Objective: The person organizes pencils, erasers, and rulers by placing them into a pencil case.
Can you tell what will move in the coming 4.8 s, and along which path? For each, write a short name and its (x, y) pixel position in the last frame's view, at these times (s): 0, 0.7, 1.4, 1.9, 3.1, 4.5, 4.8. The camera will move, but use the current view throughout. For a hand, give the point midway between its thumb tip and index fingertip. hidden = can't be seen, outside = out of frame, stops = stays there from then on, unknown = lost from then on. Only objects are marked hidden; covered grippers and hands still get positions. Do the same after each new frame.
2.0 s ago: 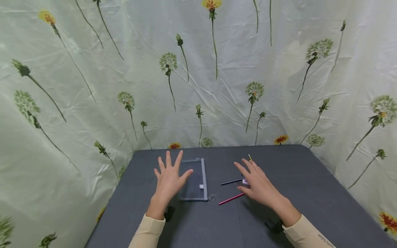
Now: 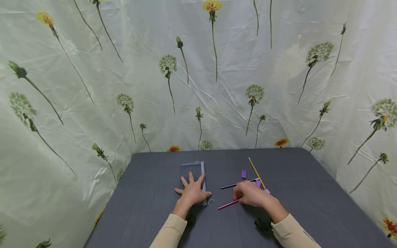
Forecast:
translucent mesh zipper pencil case: (195, 176) (196, 176) (204, 176) (211, 176) (213, 180) (207, 183) (207, 182)
red pencil: (235, 202) (236, 197) (238, 185) (237, 184) (217, 169) (209, 173) hidden
left hand: (206, 185) (204, 180) (205, 174) (210, 172) (210, 169) (199, 168) (199, 168)
right hand: (237, 203) (238, 199) (233, 186) (230, 180) (213, 165) (205, 171) (206, 169)

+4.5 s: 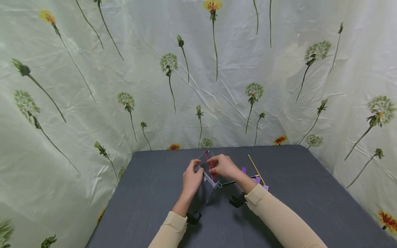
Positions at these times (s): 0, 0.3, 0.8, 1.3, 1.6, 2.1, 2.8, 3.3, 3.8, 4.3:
dark blue pencil: (233, 183) (233, 183) (233, 183) (233, 183) (233, 183) (233, 183) (237, 181) (237, 180) (236, 178) (238, 171)
right hand: (206, 168) (207, 166) (212, 164) (221, 168) (228, 170) (234, 178) (235, 181) (235, 181) (233, 177) (235, 174)

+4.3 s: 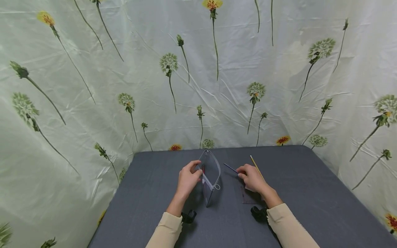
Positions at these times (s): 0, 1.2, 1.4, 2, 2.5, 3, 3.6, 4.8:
dark blue pencil: (238, 173) (233, 172) (230, 170) (216, 169) (212, 168) (209, 171) (205, 171) (206, 171)
right hand: (236, 175) (227, 163) (223, 164) (211, 164) (206, 164) (205, 167) (206, 169) (233, 158)

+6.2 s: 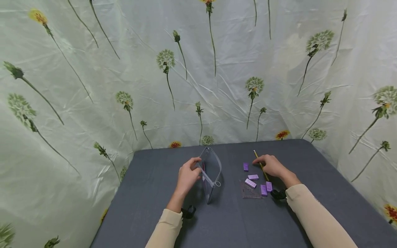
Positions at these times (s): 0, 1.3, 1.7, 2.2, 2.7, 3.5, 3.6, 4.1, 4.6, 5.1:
yellow pencil: (262, 166) (263, 166) (265, 166) (254, 162) (237, 164) (216, 165) (214, 165) (210, 165) (208, 166) (206, 167)
right hand: (259, 167) (263, 167) (259, 161) (247, 155) (231, 157) (211, 159) (209, 159) (206, 158) (203, 161) (202, 165)

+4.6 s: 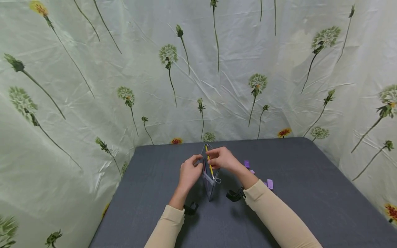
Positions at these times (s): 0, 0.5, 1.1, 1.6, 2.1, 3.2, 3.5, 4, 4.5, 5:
right hand: (205, 158) (203, 162) (205, 164) (208, 158) (223, 156) (246, 156) (247, 158) (246, 162) stops

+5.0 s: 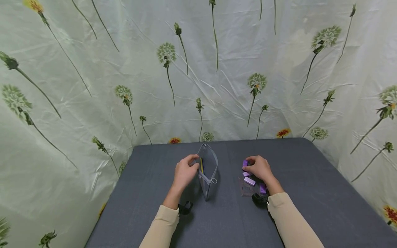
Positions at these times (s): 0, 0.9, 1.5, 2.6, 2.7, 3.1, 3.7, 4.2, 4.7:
purple eraser: (245, 164) (233, 157) (215, 154) (204, 159) (204, 159) (203, 167) stops
right hand: (244, 165) (231, 158) (213, 156) (202, 160) (201, 160) (201, 159) (204, 158) (215, 155) (236, 157)

